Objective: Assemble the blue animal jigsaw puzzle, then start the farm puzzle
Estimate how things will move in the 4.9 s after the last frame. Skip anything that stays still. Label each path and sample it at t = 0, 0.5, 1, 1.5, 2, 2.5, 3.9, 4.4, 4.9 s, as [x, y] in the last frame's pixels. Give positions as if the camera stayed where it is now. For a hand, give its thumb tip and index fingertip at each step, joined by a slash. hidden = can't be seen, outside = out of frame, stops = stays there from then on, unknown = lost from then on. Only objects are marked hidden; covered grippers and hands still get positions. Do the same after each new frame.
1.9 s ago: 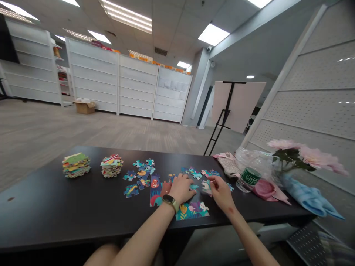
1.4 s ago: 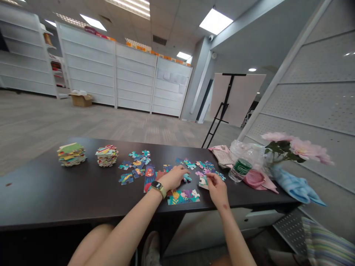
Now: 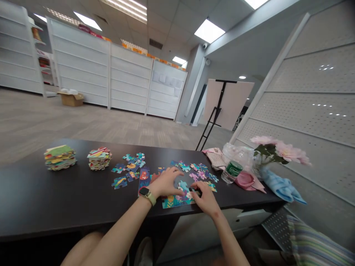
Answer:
teal patterned puzzle piece: [184, 167] [184, 167] [184, 167] [185, 167] [176, 189] [177, 186] hidden hidden hidden
small blue puzzle piece: hidden [165, 176] [165, 173] [165, 175] [166, 173] [167, 176] [172, 174] hidden hidden
left hand: [183, 197]/[184, 178] [164, 183]/[169, 177] [167, 175]/[170, 173] [167, 178]/[170, 175] [167, 175]/[170, 172] [167, 180]/[170, 177] [176, 176]/[179, 171] [128, 157]/[131, 152] [144, 158]/[144, 153]
right hand: [194, 192]/[192, 189] [205, 194]/[199, 189] [211, 178]/[209, 174] [186, 171]/[186, 166] [180, 194]/[175, 187] [181, 192]/[176, 187] [191, 183]/[191, 177] [197, 181]/[197, 174] [196, 183]/[191, 183]

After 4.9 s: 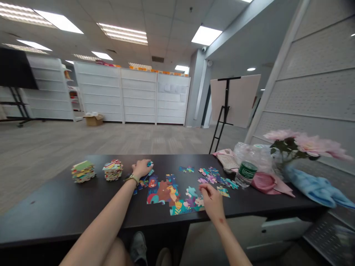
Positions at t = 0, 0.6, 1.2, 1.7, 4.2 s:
turquoise leaf puzzle piece: [149, 164] [180, 191] [180, 195] hidden hidden
left hand: [153, 166]/[152, 162] [188, 201]/[184, 191] [184, 198]/[185, 198] [189, 203]/[185, 197] unknown

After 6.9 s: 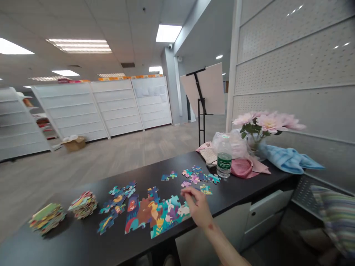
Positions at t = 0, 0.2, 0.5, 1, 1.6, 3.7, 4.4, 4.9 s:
teal and pink striped puzzle piece: [214, 179] [213, 177] [224, 184] [212, 182] [196, 179] stops
dark navy puzzle piece: hidden hidden [203, 177] [202, 175] [179, 187] [155, 181] [156, 181] [156, 175]
right hand: [189, 191]/[183, 192] [214, 180]/[208, 176] [223, 187]/[220, 184] [203, 178]/[198, 169] [179, 185]/[179, 180] [157, 179]/[161, 180] [162, 176]/[164, 178] [160, 171]/[164, 169]

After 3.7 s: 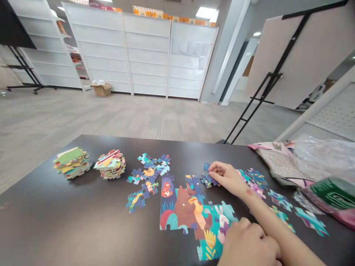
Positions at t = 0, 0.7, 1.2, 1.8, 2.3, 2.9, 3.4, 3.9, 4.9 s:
dark navy puzzle piece: [209, 179] [209, 177] [213, 170] stops
blue puzzle piece with orange animal: [149, 173] [149, 173] [149, 173] [151, 171] [201, 156] [193, 167] [191, 166] [190, 168] [189, 170]
right hand: [207, 173]/[209, 174] [211, 170]/[212, 172] [211, 162]/[212, 159] [156, 179]/[141, 168] [198, 154]/[197, 148] [194, 164]/[192, 159] [193, 165]/[193, 157] [193, 167]/[190, 160] [191, 165]/[189, 160]

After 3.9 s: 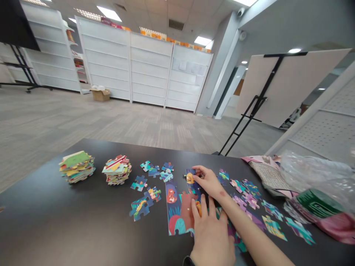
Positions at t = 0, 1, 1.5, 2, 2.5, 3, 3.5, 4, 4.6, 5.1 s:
blue puzzle piece with pink and yellow pattern: [154, 194] [154, 194] [151, 193] [160, 184] [208, 178] [207, 185] [206, 184] [198, 185] stops
right hand: [194, 176]/[191, 169] [193, 174]/[191, 169] [157, 201]/[145, 191] [171, 189]/[164, 184] [212, 185]/[206, 181] [212, 191]/[203, 189] [207, 188]/[203, 189] [214, 173]/[208, 168] [221, 187]/[213, 176] [218, 189]/[209, 175]

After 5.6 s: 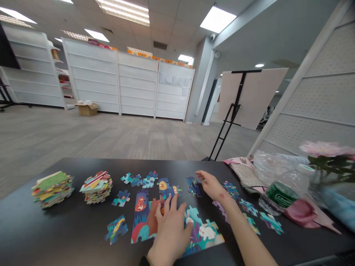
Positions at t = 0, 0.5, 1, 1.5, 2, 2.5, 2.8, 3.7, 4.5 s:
purple and green puzzle piece: [206, 179] [206, 179] [206, 179] [206, 179] [205, 180] [220, 231] [219, 229] [223, 220] [223, 220]
yellow and green puzzle piece: [251, 225] [251, 225] [251, 225] [251, 225] [251, 225] [251, 225] [251, 225] [251, 225] [227, 246]
left hand: [190, 223]/[187, 205] [188, 221]/[185, 204] [187, 218]/[186, 203] [182, 242]/[185, 206] [183, 242]/[184, 205] [183, 240]/[184, 206] [182, 239]/[184, 206] [185, 228]/[185, 204] [191, 220]/[191, 203]
right hand: [205, 183]/[195, 174] [232, 166]/[231, 160] [208, 208]/[206, 198] [215, 187]/[210, 180] [207, 181]/[203, 175] [222, 225]/[217, 219] [222, 222]/[216, 217] [235, 226]/[220, 215] [239, 260]/[231, 248]

